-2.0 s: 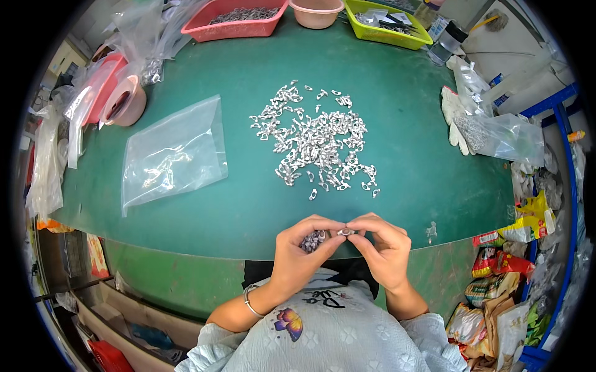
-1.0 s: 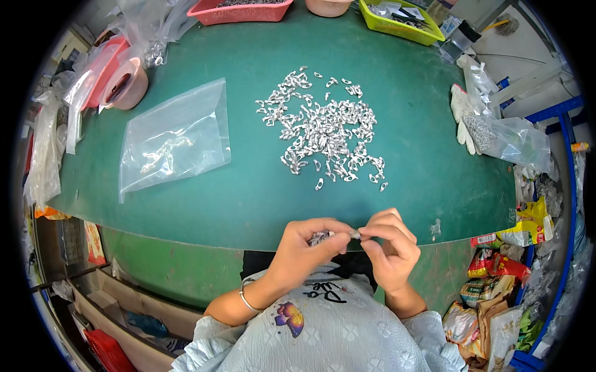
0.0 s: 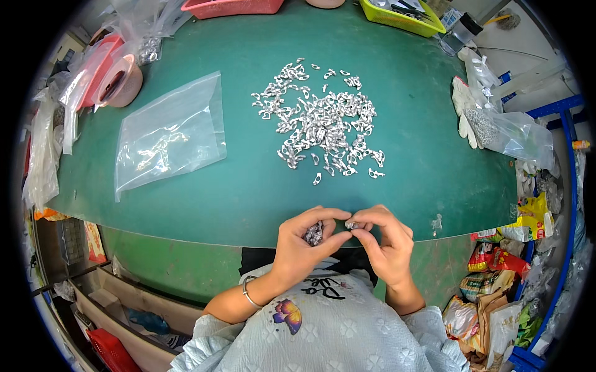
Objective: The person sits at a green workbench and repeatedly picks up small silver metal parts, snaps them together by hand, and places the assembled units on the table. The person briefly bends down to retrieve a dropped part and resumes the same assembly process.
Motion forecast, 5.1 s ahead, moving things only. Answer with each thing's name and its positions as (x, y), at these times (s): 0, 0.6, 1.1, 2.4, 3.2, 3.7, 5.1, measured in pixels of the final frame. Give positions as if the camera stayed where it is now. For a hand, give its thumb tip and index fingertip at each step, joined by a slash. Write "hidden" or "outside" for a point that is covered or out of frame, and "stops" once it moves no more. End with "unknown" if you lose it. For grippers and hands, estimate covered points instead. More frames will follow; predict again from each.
handful of small silver metal parts: (314, 233) (312, 238) (317, 242) (324, 230) (319, 223) (318, 227) (318, 220)
small silver metal part: (351, 224) (354, 232) (357, 238) hidden hidden hidden hidden
small silver metal part: (379, 174) (379, 174) (379, 174) (377, 184) (351, 218) (352, 219) hidden
small silver metal part: (372, 173) (372, 173) (372, 173) (372, 173) (372, 173) (372, 173) (354, 216)
left hand: (346, 235)/(348, 220) (346, 239)/(349, 227) (349, 242)/(354, 231) (333, 210)/(342, 211) (345, 222)/(344, 217) (348, 228)/(346, 219) (339, 218)/(344, 207)
right hand: (353, 231)/(357, 222) (355, 237)/(362, 226) (358, 240)/(364, 231) (380, 189)/(381, 183) (356, 224)/(359, 213) (358, 221)/(362, 214) (359, 216)/(355, 216)

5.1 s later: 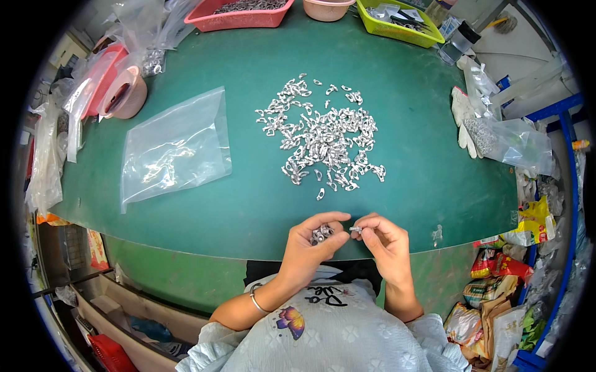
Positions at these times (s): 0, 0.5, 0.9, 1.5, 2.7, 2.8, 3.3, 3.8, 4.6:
handful of small silver metal parts: (321, 234) (323, 243) (320, 249) (315, 254) (325, 255) (326, 255) (331, 255) (332, 264) (336, 271)
small silver metal part: (356, 230) (355, 236) (357, 240) (353, 244) (357, 248) (358, 248) (365, 248) (371, 259) (375, 273)
left hand: (342, 233)/(346, 221) (347, 241)/(351, 232) (346, 245)/(349, 236) (342, 250)/(344, 239) (351, 251)/(354, 240) (352, 251)/(355, 240) (358, 251)/(360, 239) (364, 260)/(365, 249) (372, 274)/(366, 265)
right hand: (361, 230)/(356, 230) (360, 240)/(360, 238) (358, 243)/(365, 235) (355, 246)/(361, 238) (355, 252)/(363, 243) (355, 251)/(363, 242) (362, 251)/(372, 242) (367, 260)/(379, 255) (376, 265)/(382, 265)

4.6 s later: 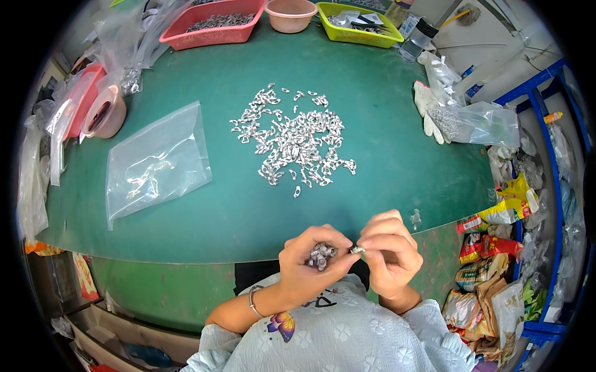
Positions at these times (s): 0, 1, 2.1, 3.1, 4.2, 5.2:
handful of small silver metal parts: (320, 256) (314, 266) (312, 239) (302, 245) (303, 247) (306, 244)
small silver metal part: (357, 250) (354, 264) hidden hidden hidden hidden
small silver metal part: hidden hidden hidden (358, 173) (341, 234) (345, 234)
left hand: (355, 255)/(348, 246) (349, 269)/(350, 254) (318, 219)/(330, 217) (305, 215)/(318, 227) (334, 242)/(334, 231) (332, 240)/(337, 245)
right hand: (357, 245)/(362, 242) (348, 264)/(358, 259) (350, 176)/(355, 169) (358, 175)/(361, 171) (342, 237)/(339, 225) (347, 225)/(346, 228)

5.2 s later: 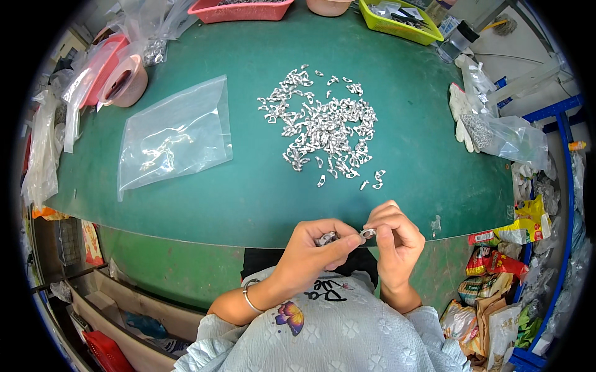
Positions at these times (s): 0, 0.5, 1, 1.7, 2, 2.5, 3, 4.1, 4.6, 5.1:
handful of small silver metal parts: (326, 239) (330, 240) (335, 241) (311, 214) (332, 259) (362, 249) (387, 267) hidden hidden (443, 229)
left hand: (354, 238)/(357, 244) (355, 240)/(361, 244) (325, 203)/(368, 215) (311, 190)/(328, 192) (338, 233)/(353, 247) (370, 230)/(381, 239) (404, 252)/(404, 257) (449, 179)/(441, 179) (425, 176)/(413, 179) (450, 214)/(453, 214)
right hand: (372, 225)/(370, 228) (363, 238)/(372, 230) (359, 247)/(373, 234) (363, 176)/(366, 168) (446, 239)/(445, 234) (378, 262)/(376, 260) (378, 294)/(377, 295) (387, 251)/(386, 256) (403, 239)/(402, 239) (411, 221)/(413, 221)

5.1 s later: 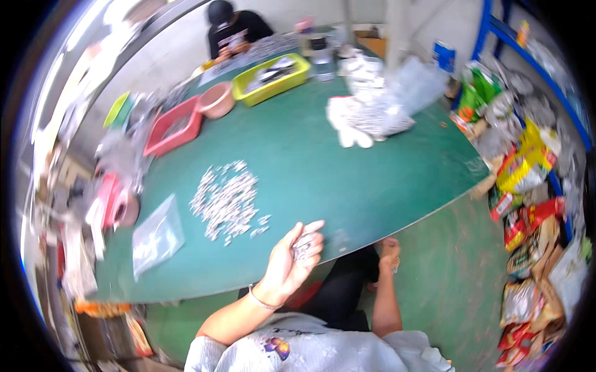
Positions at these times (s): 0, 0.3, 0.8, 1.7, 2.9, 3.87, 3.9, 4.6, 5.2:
handful of small silver metal parts: (303, 246) (222, 295) (203, 312) (199, 292) (197, 283) (209, 286) (209, 286) (206, 283) (216, 284)
small silver metal part: hidden hidden (214, 303) (206, 279) (220, 268) (221, 277) (221, 277) hidden hidden
small silver metal part: (264, 229) (264, 229) (264, 229) (264, 229) (264, 229) (264, 229) (264, 229) (264, 229) (247, 280)
left hand: (297, 231)/(312, 228) (216, 283)/(235, 267) (207, 311)/(201, 285) (207, 286)/(206, 279) (194, 277)/(204, 275) (219, 281)/(219, 274) (219, 281)/(219, 274) (203, 280)/(210, 275) (226, 280)/(226, 271)
right hand: (380, 241)/(382, 240) (369, 266)/(377, 256) (215, 307)/(207, 299) (205, 281)/(200, 273) (219, 269)/(220, 258) (226, 277)/(220, 272) (225, 277)/(219, 272) (248, 250)/(246, 239) (227, 281)/(226, 271)

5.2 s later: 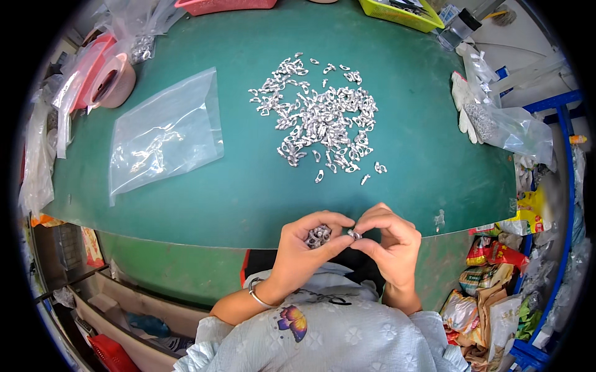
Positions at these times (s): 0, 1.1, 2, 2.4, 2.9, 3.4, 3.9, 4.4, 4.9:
handful of small silver metal parts: (318, 236) (325, 246) (318, 248) (321, 256) (323, 256) (323, 256) (325, 255) stops
small silver metal part: (355, 234) (359, 248) (355, 237) (362, 250) (362, 254) (362, 254) (362, 253) (362, 258) (360, 258)
left hand: (347, 237)/(349, 222) (353, 251)/(353, 245) (342, 243)/(341, 238) (351, 254)/(357, 242) (353, 258)/(358, 246) (354, 259)/(359, 246) (357, 257)/(360, 246) (356, 261)/(358, 250) (356, 262)/(356, 253)
right hand: (351, 241)/(361, 226) (358, 252)/(364, 240) (361, 241)/(369, 226) (358, 253)/(366, 241) (357, 260)/(366, 246) (355, 262)/(363, 246) (362, 259)/(366, 249) (357, 269)/(353, 269) (358, 267)/(354, 266)

